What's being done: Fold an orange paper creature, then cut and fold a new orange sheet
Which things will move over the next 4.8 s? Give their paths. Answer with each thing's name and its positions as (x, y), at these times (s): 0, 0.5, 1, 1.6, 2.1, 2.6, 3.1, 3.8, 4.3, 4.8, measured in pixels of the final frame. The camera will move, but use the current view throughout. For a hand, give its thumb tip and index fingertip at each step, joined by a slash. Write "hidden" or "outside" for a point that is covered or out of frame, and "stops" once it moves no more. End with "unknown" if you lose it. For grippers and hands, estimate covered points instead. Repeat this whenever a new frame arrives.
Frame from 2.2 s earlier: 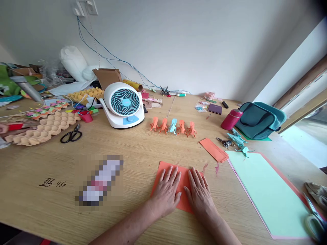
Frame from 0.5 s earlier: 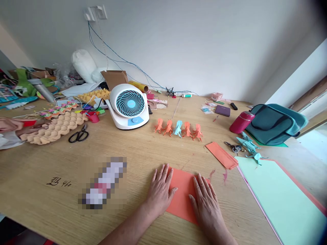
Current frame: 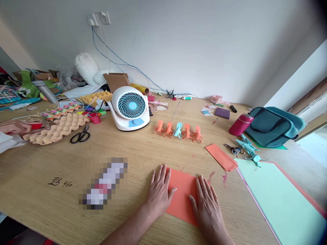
large orange paper sheet: (183, 195) (183, 195) (183, 195) (183, 195) (183, 195) (183, 195) (183, 195) (183, 195) (183, 195) (189, 200)
left hand: (174, 188)/(170, 170) (173, 187)/(168, 169) (177, 193)/(174, 173) (179, 194)/(175, 174) (182, 199)/(180, 177) (183, 200)/(180, 177) (184, 202)/(180, 177) (181, 198)/(178, 176) (174, 189)/(171, 170) (185, 197)/(184, 178)
right hand: (191, 195)/(198, 180) (195, 195)/(204, 180) (195, 195)/(204, 180) (195, 194)/(203, 180) (195, 195)/(202, 181) (196, 194)/(202, 180) (196, 194)/(202, 181) (196, 194)/(202, 180) (196, 194)/(203, 180) (199, 189)/(201, 179)

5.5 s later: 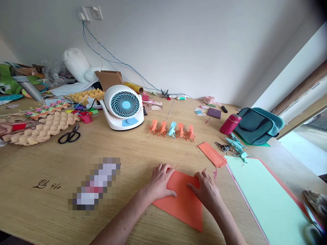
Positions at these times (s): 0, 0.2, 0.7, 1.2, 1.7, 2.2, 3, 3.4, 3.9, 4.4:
large orange paper sheet: (180, 198) (180, 198) (177, 203) (179, 205) (178, 206) (176, 208) (174, 211) (176, 216) (175, 218) (180, 204)
left hand: (176, 197)/(176, 172) (176, 197)/(176, 174) (178, 192)/(176, 175) (179, 187)/(177, 172) (179, 186)/(176, 175) (176, 185)/(171, 178) (173, 205)/(171, 187) (174, 204)/(173, 189) (175, 204)/(176, 190) (168, 179)/(166, 179)
right hand: (191, 183)/(195, 181) (191, 184)/(194, 181) (190, 187)/(192, 187) (190, 187)/(194, 190) (190, 189)/(194, 195) (190, 184)/(191, 189) (188, 189)/(187, 188) (187, 192)/(186, 190) (186, 194)/(187, 194) (196, 188)/(202, 194)

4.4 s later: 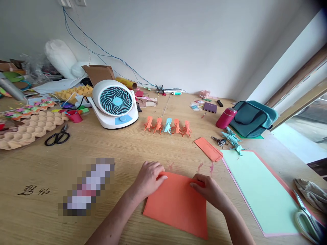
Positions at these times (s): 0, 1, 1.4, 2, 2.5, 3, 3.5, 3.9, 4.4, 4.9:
large orange paper sheet: (177, 201) (177, 190) (176, 181) (176, 186) (175, 187) (176, 188) stops
left hand: (165, 176)/(162, 177) (163, 163)/(158, 169) (158, 159)/(153, 167) (159, 160)/(156, 168) (160, 161)/(159, 167) (161, 162)/(159, 168) stops
right hand: (193, 184)/(199, 189) (194, 176)/(196, 180) (198, 171)/(195, 177) (194, 174)/(196, 184) (196, 171)/(196, 181) (196, 171)/(196, 181) (196, 171)/(195, 180) (196, 172)/(196, 182) stops

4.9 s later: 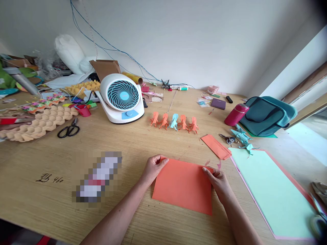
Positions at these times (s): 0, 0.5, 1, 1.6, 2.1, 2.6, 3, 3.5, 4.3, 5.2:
large orange paper sheet: (184, 185) (184, 185) (185, 184) (186, 184) (186, 184) (186, 185) (186, 185) (186, 185) (186, 186) (187, 192)
left hand: (169, 159)/(167, 165) (170, 161)/(168, 166) (170, 161)/(167, 164) (168, 159)/(166, 164) (169, 159)/(166, 164) (169, 160)/(166, 166) (169, 160)/(165, 166) (169, 160)/(166, 166) (169, 160)/(164, 167) (171, 165)/(170, 171)
right hand: (204, 169)/(203, 179) (203, 169)/(202, 177) (203, 170)/(203, 177) (203, 169)/(203, 176) (204, 169)/(204, 178) (203, 169)/(205, 179) (203, 168)/(204, 178) (204, 168)/(206, 180) (205, 169)/(205, 179) (202, 170)/(198, 171)

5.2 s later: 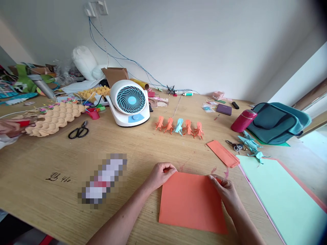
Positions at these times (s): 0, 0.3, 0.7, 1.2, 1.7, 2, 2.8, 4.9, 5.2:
large orange paper sheet: (192, 200) (193, 203) (193, 204) (194, 206) (194, 211) (194, 211) (192, 213) (186, 216) (187, 213)
left hand: (176, 170)/(175, 176) (176, 175)/(177, 181) (176, 177)/(176, 182) (177, 178)/(177, 183) (178, 183)/(179, 187) (178, 182)/(179, 186) (180, 186)/(181, 189) (181, 187)/(179, 190) (181, 185)/(180, 187)
right hand: (208, 177)/(204, 178) (207, 178)/(204, 178) (207, 179)/(203, 182) (208, 179)/(202, 180) (204, 181)/(199, 181) (203, 182)/(198, 180) (201, 183)/(195, 183) unknown

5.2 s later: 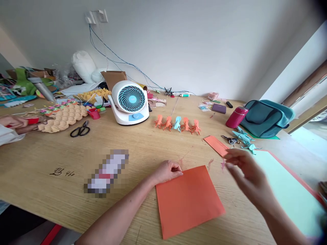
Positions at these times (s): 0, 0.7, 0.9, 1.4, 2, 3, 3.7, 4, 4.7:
large orange paper sheet: (188, 199) (188, 196) (188, 197) (188, 203) (188, 205) (188, 208) (187, 211) (186, 211) (184, 204)
left hand: (181, 175)/(180, 177) (184, 172)/(182, 175) (186, 174)/(184, 176) (190, 180)/(185, 181) (190, 181)/(184, 182) (189, 182)/(185, 183) (190, 183)/(186, 184) stops
right hand: (228, 165)/(227, 154) (201, 171)/(205, 179) (201, 171)/(205, 181) (199, 174)/(201, 183) (199, 174)/(200, 183) (201, 173)/(203, 184) (198, 176)/(201, 185) (196, 176)/(198, 185) (196, 178)/(199, 188)

